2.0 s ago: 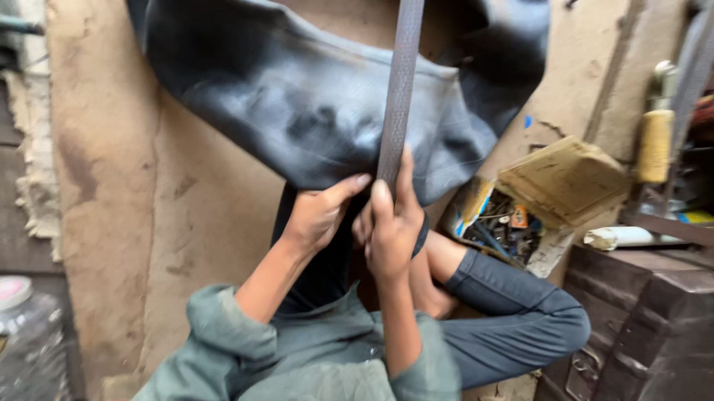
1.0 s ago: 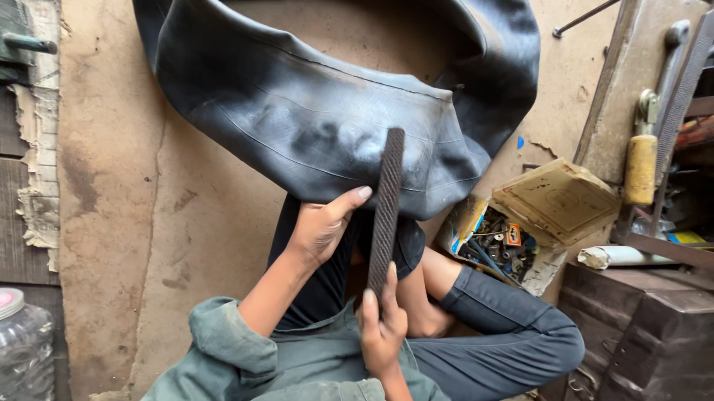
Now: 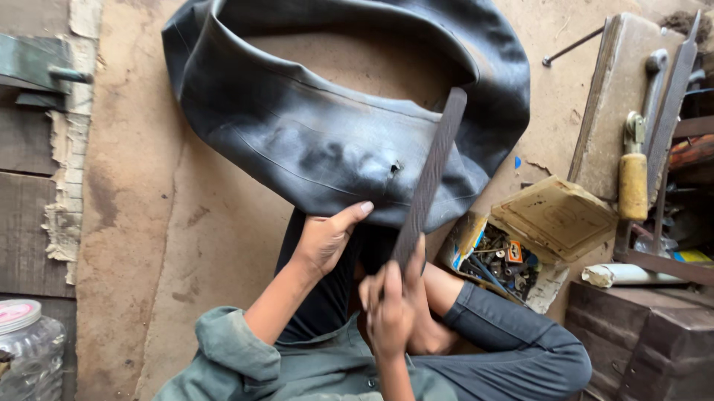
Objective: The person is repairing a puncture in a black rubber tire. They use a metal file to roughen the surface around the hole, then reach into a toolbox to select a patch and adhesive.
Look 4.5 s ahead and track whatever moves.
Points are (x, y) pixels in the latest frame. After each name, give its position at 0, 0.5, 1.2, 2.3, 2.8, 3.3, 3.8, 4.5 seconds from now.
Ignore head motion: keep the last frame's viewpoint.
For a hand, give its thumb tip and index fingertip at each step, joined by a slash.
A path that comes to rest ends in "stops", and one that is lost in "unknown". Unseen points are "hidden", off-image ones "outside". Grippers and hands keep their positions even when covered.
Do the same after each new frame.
long metal rasp file: (431, 180) (402, 124) (408, 144) (385, 144) (384, 221) (385, 246) (384, 247) (386, 253)
right hand: (390, 268)/(415, 235) (384, 220)/(405, 184) (400, 226)/(409, 191) (377, 240)/(392, 204) (376, 293)/(395, 258) (377, 316)/(396, 280) (376, 322)/(395, 290) (380, 321)/(397, 284)

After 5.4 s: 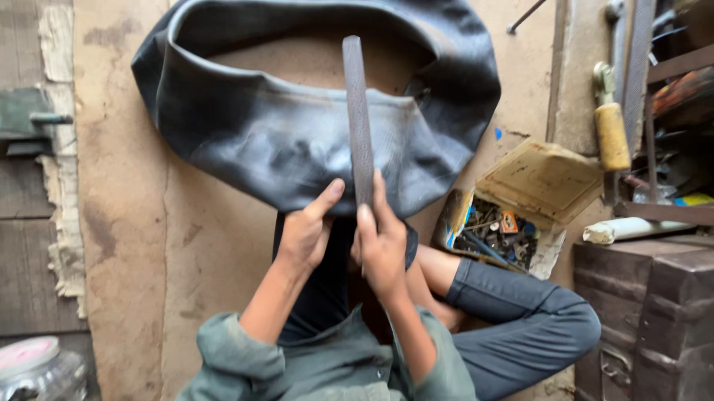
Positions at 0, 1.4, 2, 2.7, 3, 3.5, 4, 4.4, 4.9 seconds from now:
long metal rasp file: (359, 128) (358, 228) (368, 244) (366, 246) (351, 134) (351, 136) (348, 156) (362, 263) (366, 241)
black rubber inner tube: (315, 129) (305, 132) (309, 134) (300, 139) (301, 143) (305, 143) (307, 142) (301, 137) (306, 127)
right hand: (364, 226)/(377, 189) (359, 299)/(371, 259) (369, 314)/(381, 276) (369, 315)/(385, 273) (358, 221)/(367, 186) (359, 231)/(368, 198) (355, 246)/(364, 212) (367, 323)/(378, 285) (364, 313)/(377, 266)

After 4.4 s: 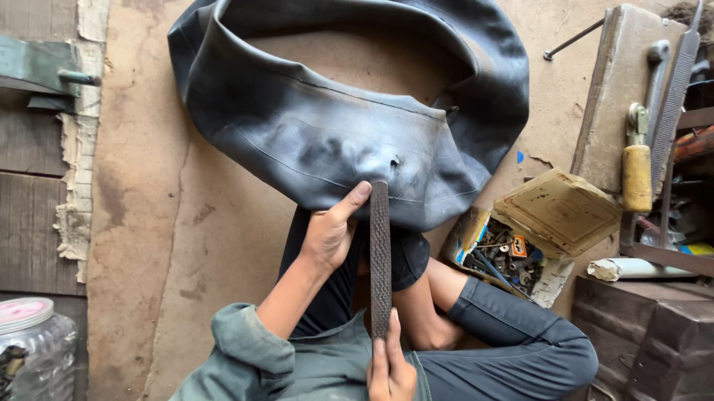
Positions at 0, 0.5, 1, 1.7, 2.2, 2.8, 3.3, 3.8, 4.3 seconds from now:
long metal rasp file: (380, 265) (390, 244) (394, 201) (388, 244) (388, 243) (386, 253) (389, 250) (397, 202) (398, 178)
black rubber inner tube: (344, 131) (350, 122) (350, 128) (350, 132) (369, 126) (362, 133) stops
right hand: (378, 325)/(393, 289) (379, 315)/(397, 271) (387, 287)/(405, 245) (381, 312)/(404, 269) (381, 307)/(401, 265) (377, 317)/(398, 274) (384, 313)/(402, 274) (399, 284)/(416, 248) (389, 262)/(408, 223)

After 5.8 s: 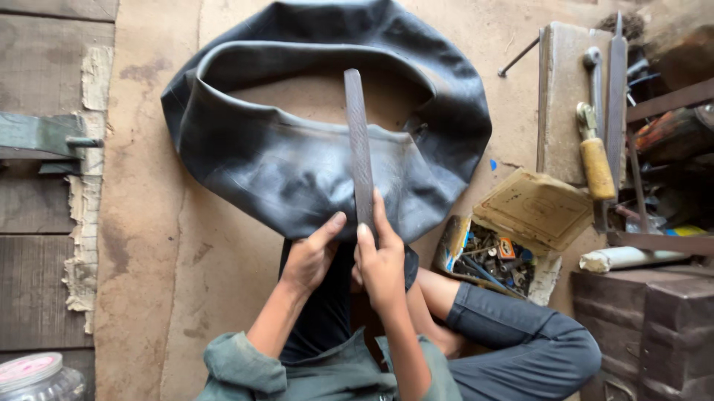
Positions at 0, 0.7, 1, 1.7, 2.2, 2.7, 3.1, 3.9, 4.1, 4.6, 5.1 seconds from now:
long metal rasp file: (359, 154) (376, 238) (364, 184) (373, 181) (358, 161) (368, 167) (367, 270) (355, 150) (373, 211) (354, 181) (367, 228)
right hand: (371, 247)/(382, 212) (375, 310)/(389, 269) (368, 273)/(381, 235) (371, 265)/(381, 229) (362, 240)/(373, 204) (367, 249)/(382, 217) (374, 325)/(385, 290) (371, 233)/(381, 200) (381, 292)/(393, 257) (361, 270)/(373, 235) (363, 282)/(374, 245)

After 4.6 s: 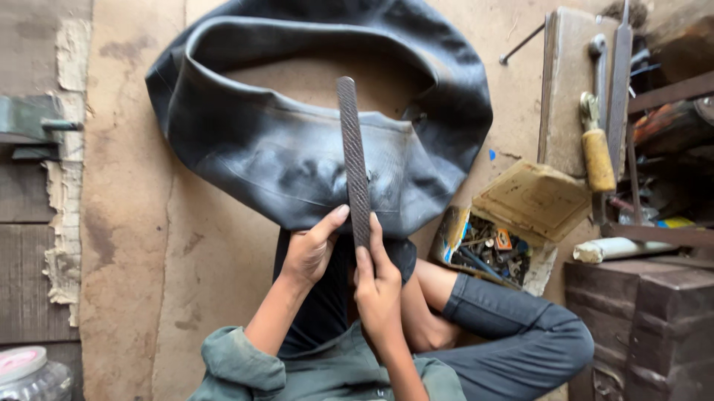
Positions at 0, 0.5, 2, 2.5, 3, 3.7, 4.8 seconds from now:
long metal rasp file: (355, 167) (369, 217) (379, 229) (364, 206) (362, 222) (364, 234) (364, 244)
left hand: (345, 210)/(349, 192) (347, 210)/(351, 187) (343, 203)/(338, 182) (342, 194)/(335, 171) (344, 199)/(343, 178) (342, 204)/(344, 185) (343, 201)/(339, 177)
right hand: (362, 259)/(375, 224) (365, 272)/(376, 234) (389, 310)/(399, 275) (369, 285)/(378, 254) (365, 274)/(374, 251) (360, 275)/(368, 247) (357, 281)/(364, 249)

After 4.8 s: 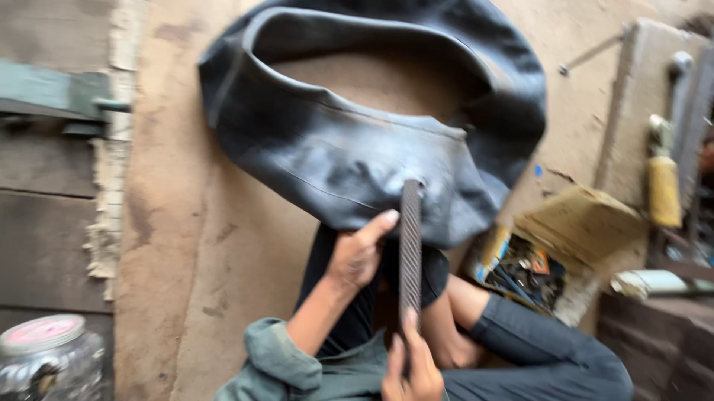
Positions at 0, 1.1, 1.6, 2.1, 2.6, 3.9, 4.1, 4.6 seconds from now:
long metal rasp file: (409, 265) (411, 147) (446, 156) (433, 295) (429, 268) (410, 239) (433, 195) (402, 184)
black rubber inner tube: (366, 150) (374, 153) (383, 150) (386, 148) (386, 150) (381, 156) stops
left hand: (390, 216)/(389, 188) (389, 218)/(393, 195) (397, 219)/(398, 195) (400, 207)/(394, 188) (407, 205)/(398, 183) (399, 217)/(401, 197) (396, 229)/(395, 200) (387, 240)/(387, 215)
right hand: (396, 302)/(409, 271) (400, 240)/(409, 216) (423, 237)/(434, 213) (429, 361)/(443, 349) (426, 341)/(438, 335) (421, 295)/(401, 314) (442, 256)/(418, 275) (418, 259)/(398, 282)

